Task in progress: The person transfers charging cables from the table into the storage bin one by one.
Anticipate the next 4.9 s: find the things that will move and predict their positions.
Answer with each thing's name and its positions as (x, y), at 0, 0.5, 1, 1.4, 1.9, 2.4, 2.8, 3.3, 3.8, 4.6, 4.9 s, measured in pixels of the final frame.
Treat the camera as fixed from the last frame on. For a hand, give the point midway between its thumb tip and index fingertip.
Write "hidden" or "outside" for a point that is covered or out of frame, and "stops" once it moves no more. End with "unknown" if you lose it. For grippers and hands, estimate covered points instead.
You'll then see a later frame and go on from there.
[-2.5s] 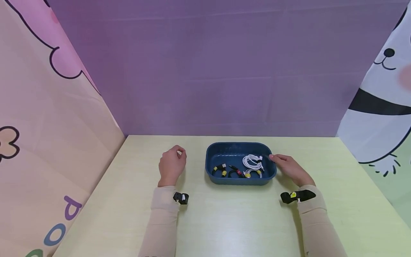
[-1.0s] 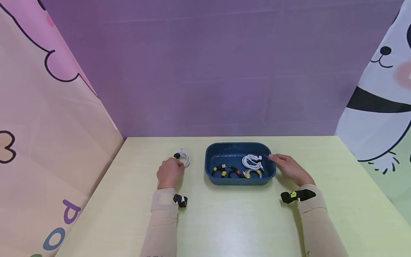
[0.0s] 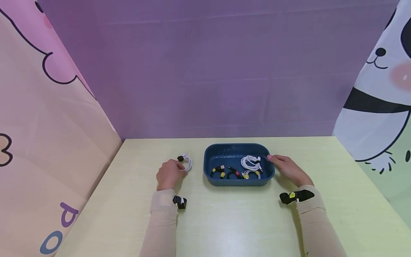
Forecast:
coiled white cable with black strap: (185, 162) (186, 162) (184, 161) (185, 158) (187, 154) (190, 151) (190, 149) (192, 148) (194, 146) (198, 144) (201, 144)
left hand: (181, 170) (180, 169) (179, 165) (180, 163) (182, 160) (184, 157) (185, 155) (187, 153) (188, 151) (191, 149) (192, 149)

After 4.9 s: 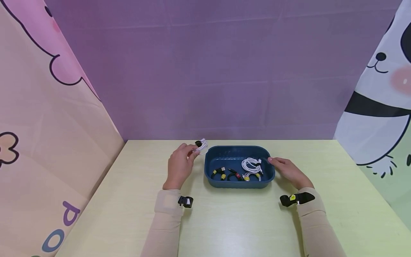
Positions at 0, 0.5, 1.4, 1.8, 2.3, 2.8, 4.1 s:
coiled white cable with black strap: (202, 146) (205, 147) (209, 148) (211, 149) (213, 150) (216, 151) (221, 156)
left hand: (193, 150) (195, 150) (199, 150) (201, 151) (203, 152) (205, 153) (210, 156)

